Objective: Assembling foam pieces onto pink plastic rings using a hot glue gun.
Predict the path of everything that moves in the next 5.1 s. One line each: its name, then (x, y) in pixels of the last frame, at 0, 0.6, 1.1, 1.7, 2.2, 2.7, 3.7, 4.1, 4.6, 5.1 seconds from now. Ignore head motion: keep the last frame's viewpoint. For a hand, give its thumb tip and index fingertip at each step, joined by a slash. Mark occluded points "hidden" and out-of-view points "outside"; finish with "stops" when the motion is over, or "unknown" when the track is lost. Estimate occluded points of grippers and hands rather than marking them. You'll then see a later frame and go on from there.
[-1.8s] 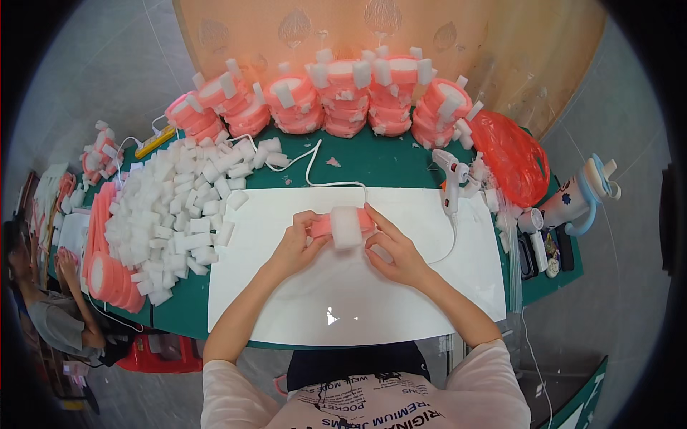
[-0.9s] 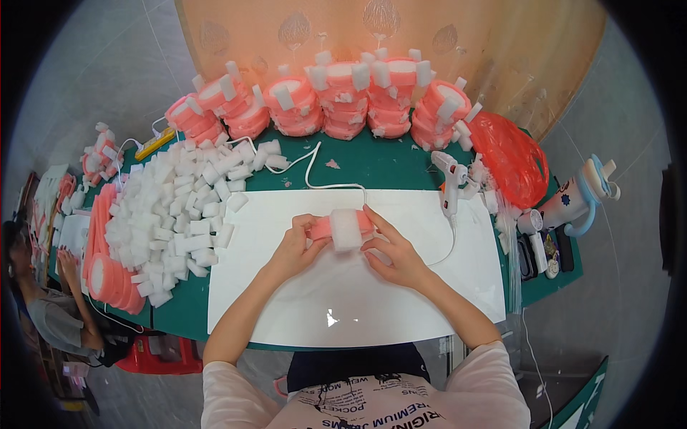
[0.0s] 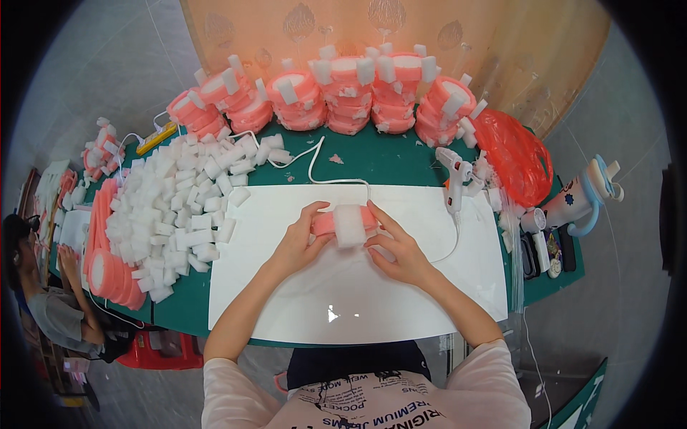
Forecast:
left hand: (332, 236)/(325, 207) (330, 236)/(316, 214) (330, 236)/(318, 212) (330, 237)/(315, 215) (261, 255)/(262, 197) (226, 237)/(223, 208) (175, 424)/outside outside outside outside

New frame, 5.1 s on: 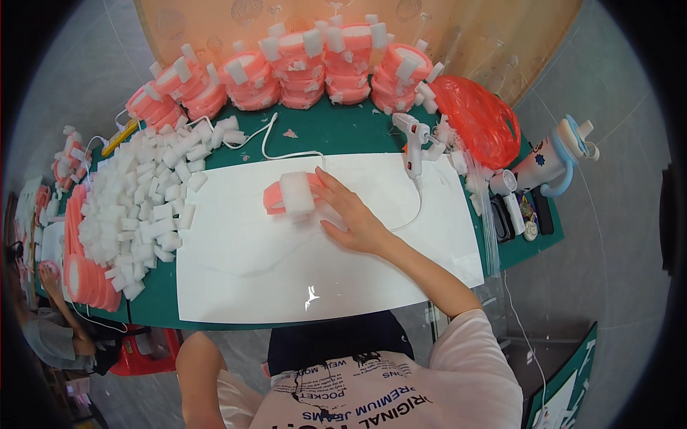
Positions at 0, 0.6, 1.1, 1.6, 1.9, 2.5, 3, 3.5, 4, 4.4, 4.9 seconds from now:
left hand: outside (258, 201)/(246, 169) (273, 209)/(269, 185) (274, 205)/(267, 184) (273, 206)/(267, 186) (268, 207)/(262, 189) (273, 203)/(267, 185) stops

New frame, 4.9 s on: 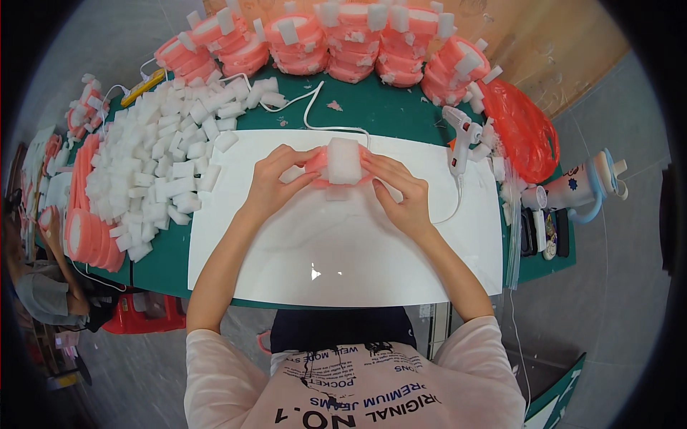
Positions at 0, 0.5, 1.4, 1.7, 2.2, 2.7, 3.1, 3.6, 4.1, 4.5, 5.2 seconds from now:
pink foam ring with white center and tabs: (339, 166) (344, 159) (313, 168) (317, 172) (307, 155) (312, 158) (312, 159) (310, 158) (307, 158) (294, 141) (307, 147)
white hot glue gun: (464, 133) (464, 133) (462, 132) (463, 130) (442, 128) (384, 162) (385, 161) (386, 159) (385, 162) (437, 125) (478, 136)
left hand: (312, 177)/(314, 154) (319, 181)/(316, 135) (281, 161)/(287, 146) (287, 166)/(292, 153) (279, 156)/(281, 138) (298, 170)/(295, 144) (298, 174)/(296, 148) (294, 169)/(293, 143) (292, 164)/(288, 139) (273, 146)/(266, 130) (302, 158)/(292, 136)
right hand: (379, 185)/(365, 162) (379, 186)/(374, 153) (456, 151)/(471, 153) (449, 149)/(457, 145) (431, 170)/(414, 151) (382, 200)/(374, 186) (383, 201)/(379, 185) (386, 202)/(384, 193) (387, 203)/(381, 182) (425, 162)/(427, 146) (462, 149)/(478, 156)

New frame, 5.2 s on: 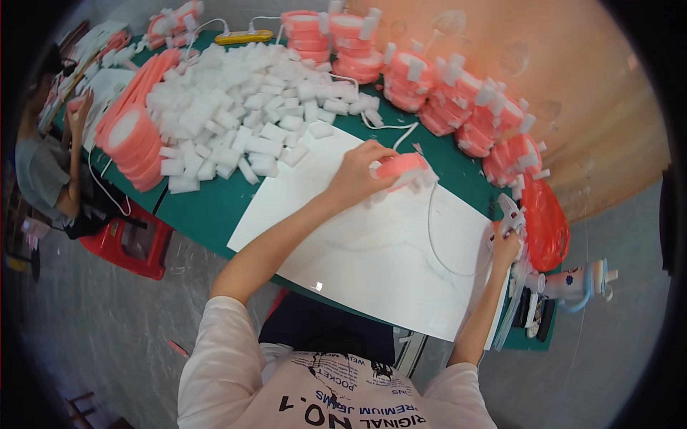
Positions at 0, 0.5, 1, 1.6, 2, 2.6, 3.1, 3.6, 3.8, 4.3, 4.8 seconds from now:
pink foam ring with white center and tabs: (401, 171) (408, 174) (407, 168) (411, 175) (411, 171) (408, 169) (417, 200) (408, 209) stops
small white foam block: hidden hidden hidden (306, 101) (286, 78) (416, 203) (456, 208) (436, 207) (433, 207) stops
left hand: (394, 177)/(394, 156) (403, 183)/(404, 163) (403, 179)/(405, 159) (403, 189)/(410, 171) (403, 187)/(410, 169) (396, 178)/(398, 157) (401, 208)/(405, 187) (399, 215)/(406, 198) stops
right hand: (497, 223)/(505, 233) (344, 234)/(344, 216) (296, 105)/(301, 97) (301, 111)/(312, 97) (284, 86)/(295, 70) (414, 220)/(423, 217) (453, 226)/(466, 218) (436, 225)/(446, 215) (431, 226)/(441, 214) (424, 230)/(438, 207) (423, 231)/(435, 204)

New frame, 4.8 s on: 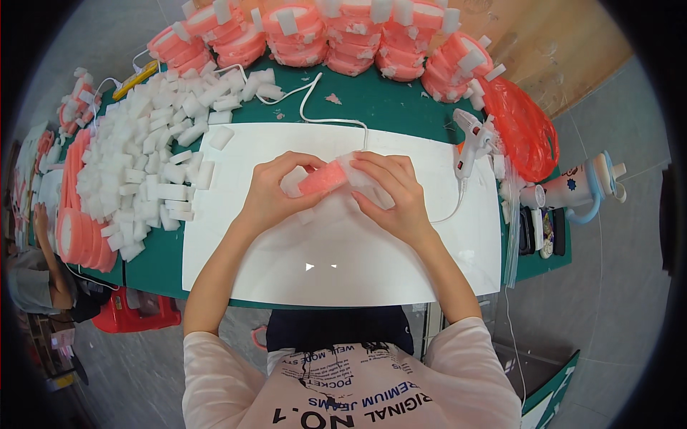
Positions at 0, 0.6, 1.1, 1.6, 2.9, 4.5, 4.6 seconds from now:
pink foam ring with white center and tabs: (324, 180) (321, 179) (322, 172) (317, 172) stops
small white foam block: (355, 172) (345, 166) (334, 150) (330, 153) (325, 160) stops
left hand: (320, 194)/(318, 166) (312, 188)/(310, 160) (303, 171)/(300, 147) (301, 174)/(314, 138) (303, 178)/(322, 158) stops
right hand: (359, 197)/(355, 164) (351, 198)/(343, 158) (363, 169)/(335, 145) (358, 168)/(329, 151) (346, 168)/(350, 163) (346, 164)/(345, 154) (346, 165)/(344, 154)

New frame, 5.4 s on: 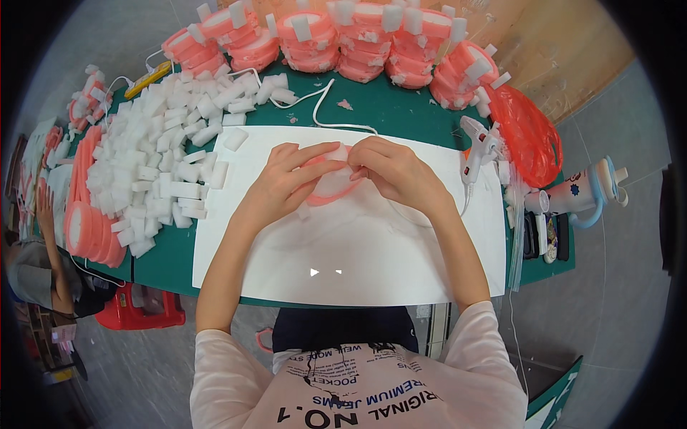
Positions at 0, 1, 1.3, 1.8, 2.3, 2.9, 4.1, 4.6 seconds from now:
small white foam block: (340, 163) (330, 169) (323, 174) hidden hidden hidden hidden hidden
left hand: (312, 179)/(334, 166) (323, 183)/(329, 163) (328, 182)/(327, 165) (327, 183)/(332, 169) (327, 190)/(329, 177) (326, 188)/(329, 175) (332, 194)/(332, 186) (333, 200)/(333, 199)
right hand: (360, 175)/(355, 165) (355, 179)/(346, 161) (345, 185)/(338, 168) (341, 189)/(348, 184) (340, 189)/(344, 185) (336, 191)/(342, 186) (336, 192)/(345, 189) (345, 203)/(355, 197)

